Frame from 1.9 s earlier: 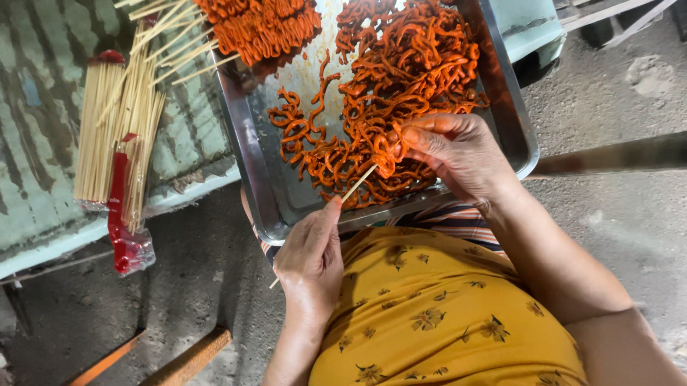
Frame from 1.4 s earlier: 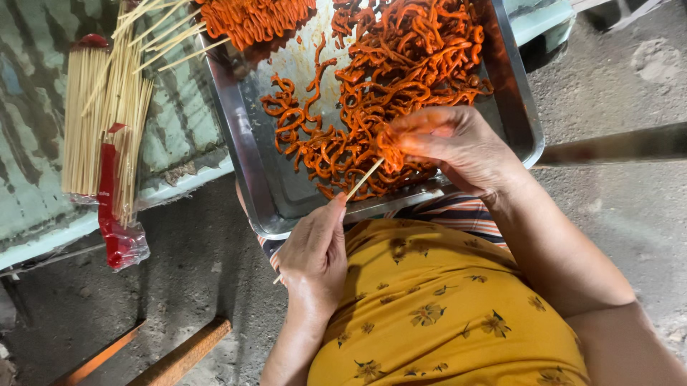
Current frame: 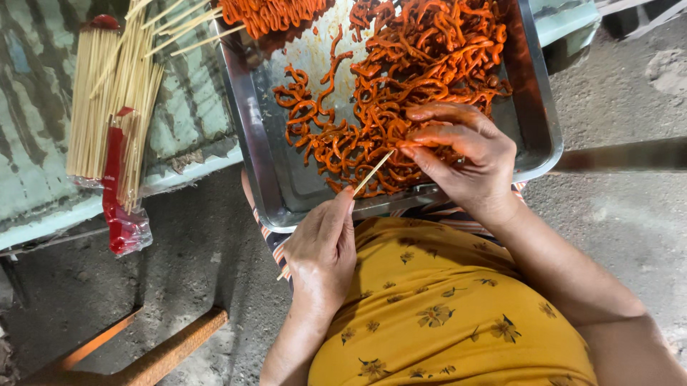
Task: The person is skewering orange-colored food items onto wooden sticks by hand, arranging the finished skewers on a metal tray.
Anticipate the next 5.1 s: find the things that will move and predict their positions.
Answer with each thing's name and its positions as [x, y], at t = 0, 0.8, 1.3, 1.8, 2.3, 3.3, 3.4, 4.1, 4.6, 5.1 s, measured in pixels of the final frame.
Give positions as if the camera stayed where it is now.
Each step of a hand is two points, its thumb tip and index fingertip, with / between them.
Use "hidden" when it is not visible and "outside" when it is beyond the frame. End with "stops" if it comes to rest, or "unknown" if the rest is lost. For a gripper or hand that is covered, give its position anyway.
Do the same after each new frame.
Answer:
wooden skewer: [365, 180] [366, 178] [370, 181] [369, 183] [374, 180] [379, 172] [382, 172] [375, 175] [331, 167] [315, 171]
short orange marinated intestine strand: [408, 144] [402, 146] [406, 144] [405, 148] [403, 151] [395, 155] [400, 155] [391, 154] [340, 147] [323, 148]
left hand: [350, 206]/[346, 191] [346, 203]/[342, 191] [350, 205]/[347, 192] [349, 211]/[346, 195] [356, 207]/[350, 193] [361, 199]/[357, 185] [364, 201]/[359, 187] [357, 200]/[350, 189] [321, 198]/[316, 189] [307, 199]/[297, 191]
right hand: [407, 151]/[417, 134] [436, 127]/[430, 108] [440, 117]/[433, 108] [437, 128]/[439, 115] [415, 137]/[418, 113] [404, 141]/[387, 141] [430, 138]/[409, 115] [521, 113]/[528, 96] [446, 143]/[445, 135] [457, 138]/[460, 126]

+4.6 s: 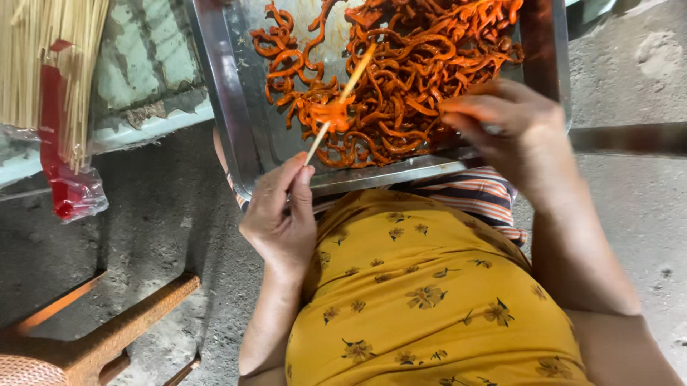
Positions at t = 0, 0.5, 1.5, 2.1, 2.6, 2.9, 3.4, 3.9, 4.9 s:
wooden skewer: [320, 136] [303, 139] [293, 140] [302, 142] [311, 146] [313, 149] [311, 151] [317, 153] [362, 153]
short orange marinated intestine strand: [332, 114] [312, 114] [303, 114] [313, 117] [321, 126] [323, 127] [323, 126] [332, 131] [386, 134]
long orange marinated intestine strand: hidden [442, 103] [568, 81] [433, 91] [422, 98] [434, 94] [438, 120] [445, 90] [448, 95]
left hand: [308, 170]/[303, 160] [292, 171]/[281, 161] [282, 172]/[273, 163] [289, 175]/[280, 164] [295, 178]/[289, 168] [297, 180]/[292, 170] [297, 179]/[290, 170] [300, 183]/[295, 173] [336, 184]/[332, 167]
right hand: [448, 116]/[448, 107] [459, 112]/[463, 98] outside [450, 92]/[442, 73] [435, 105]/[431, 83] [431, 111]/[436, 94] [455, 123]/[440, 92] [463, 113]/[441, 76] [464, 66]/[459, 49]

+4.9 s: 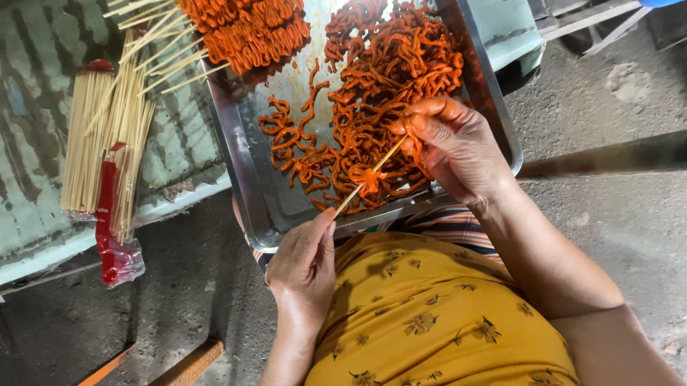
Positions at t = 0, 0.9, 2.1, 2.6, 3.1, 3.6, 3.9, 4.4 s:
wooden skewer: [350, 197] [344, 197] [337, 198] [337, 199] [341, 194] [324, 191] [327, 189] [346, 190]
short orange marinated intestine strand: [367, 180] [360, 181] [356, 183] [355, 183] [359, 178] [341, 174] [343, 174] [363, 176]
long orange marinated intestine strand: [414, 145] [406, 144] [396, 155] [387, 148] [389, 149] [379, 144] [387, 139] [404, 142]
left hand: [331, 224]/[326, 211] [324, 232]/[320, 212] [320, 226]/[314, 213] [317, 233]/[313, 215] [325, 224]/[319, 209] [312, 220]/[303, 208] [313, 216]/[304, 204] [326, 219]/[320, 206]
right hand: [422, 122]/[416, 110] [416, 129]/[412, 115] [408, 140]/[401, 126] [400, 145]/[396, 129] [408, 138]/[401, 129] [393, 172]/[387, 155] [435, 134]/[437, 122] [422, 130]/[419, 118]

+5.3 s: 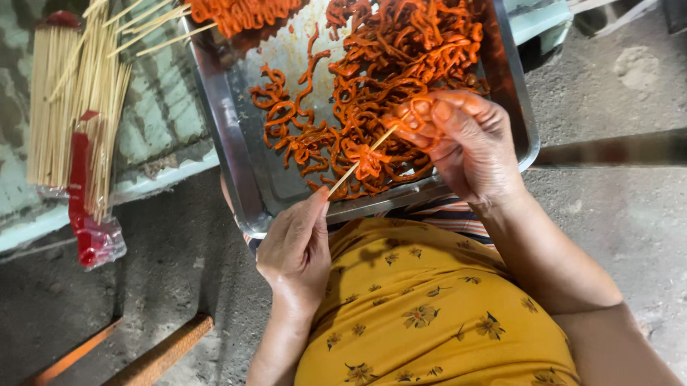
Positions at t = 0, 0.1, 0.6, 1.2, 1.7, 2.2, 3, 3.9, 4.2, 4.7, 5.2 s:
wooden skewer: [346, 176] [349, 176] [353, 174] [352, 180] [356, 175] [328, 173] [346, 176] [343, 177] [338, 176] [303, 175] [305, 174]
short orange marinated intestine strand: [365, 161] [368, 159] [373, 158] [372, 161] [377, 156] [346, 155] [367, 160] [364, 159] [361, 160] [320, 161] [321, 159]
long orange marinated intestine strand: [414, 118] [418, 117] [417, 124] [413, 134] [402, 128] [387, 116] [406, 128] [398, 128] [390, 125] [379, 127] [392, 133]
left hand: [327, 205]/[321, 192] [328, 206]/[323, 192] [327, 204]/[327, 190] [329, 209]/[326, 195] [333, 206]/[330, 192] [313, 202]/[306, 191] [326, 205]/[320, 191] [322, 206]/[316, 192] [310, 208]/[316, 188] [286, 200]/[282, 193] [290, 196]/[284, 188]
right hand: [446, 113]/[440, 102] [447, 110]/[442, 100] [438, 110]/[433, 100] [427, 122]/[422, 112] [418, 126]/[410, 106] [458, 110]/[459, 95] [433, 108]/[429, 101] [424, 111]/[418, 91] [410, 115]/[410, 105] [399, 120]/[395, 114] [403, 115]/[397, 108]

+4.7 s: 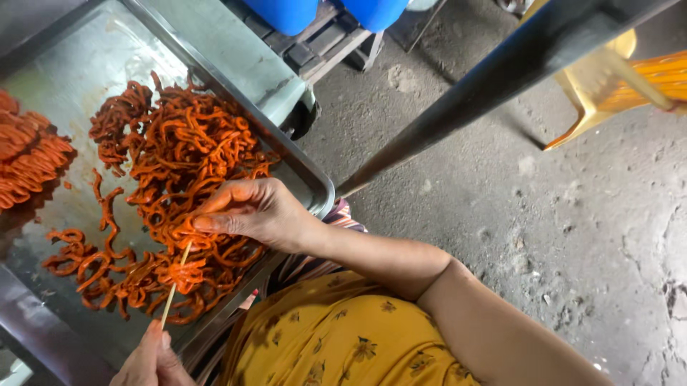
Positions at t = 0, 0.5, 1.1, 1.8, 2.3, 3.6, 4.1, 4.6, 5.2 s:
wooden skewer: [170, 299] [180, 291] [182, 292] [186, 283] [163, 297] [182, 295] [182, 296] [181, 297] [187, 293]
short orange marinated intestine strand: [182, 276] [192, 268] [193, 265] [196, 257] [170, 269] [198, 272] [195, 270] [195, 271] [201, 268]
long orange marinated intestine strand: [193, 236] [209, 236] [199, 234] [208, 229] [193, 225] [220, 230] [217, 223] [220, 225] [223, 230]
left hand: [161, 336]/[152, 331] [173, 323]/[163, 319] [163, 318]/[154, 307] [179, 321]/[167, 314] [159, 336]/[144, 331] [170, 340]/[153, 330] [175, 337]/[152, 331] [177, 337]/[156, 331] [179, 338]/[159, 331]
right hand: [209, 221]/[204, 217] [208, 217]/[203, 212] [210, 220]/[200, 214] [214, 214]/[206, 208] [255, 211]/[251, 198] [234, 206]/[226, 194] [230, 196]/[225, 188] [236, 204]/[229, 195] [235, 216]/[229, 202]

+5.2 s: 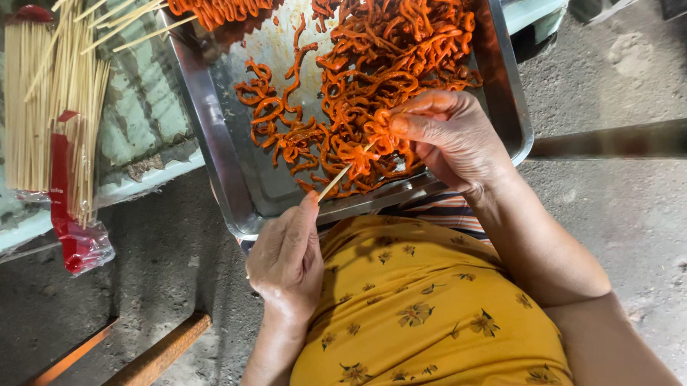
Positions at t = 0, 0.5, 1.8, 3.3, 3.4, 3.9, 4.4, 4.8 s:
wooden skewer: [338, 177] [331, 174] [327, 176] [322, 176] [323, 177] [325, 177] stops
short orange marinated intestine strand: [359, 160] [347, 152] [342, 156] [343, 161] [345, 160] [345, 160] [355, 159] [351, 156]
long orange marinated intestine strand: [386, 133] [367, 130] [367, 127] [374, 129] [376, 129] stops
left hand: [313, 212]/[309, 197] [312, 209]/[303, 194] [308, 209]/[302, 196] [300, 204]/[293, 192] [301, 204]/[297, 193] [304, 204]/[299, 191] [311, 206]/[306, 191] [306, 210]/[303, 195]
right hand: [406, 123]/[407, 106] [410, 121]/[394, 142] [410, 102]/[408, 89] [432, 98]/[427, 116] [441, 88]/[425, 86] [421, 115]/[415, 99] [419, 111]/[415, 97] [414, 115]/[417, 97]

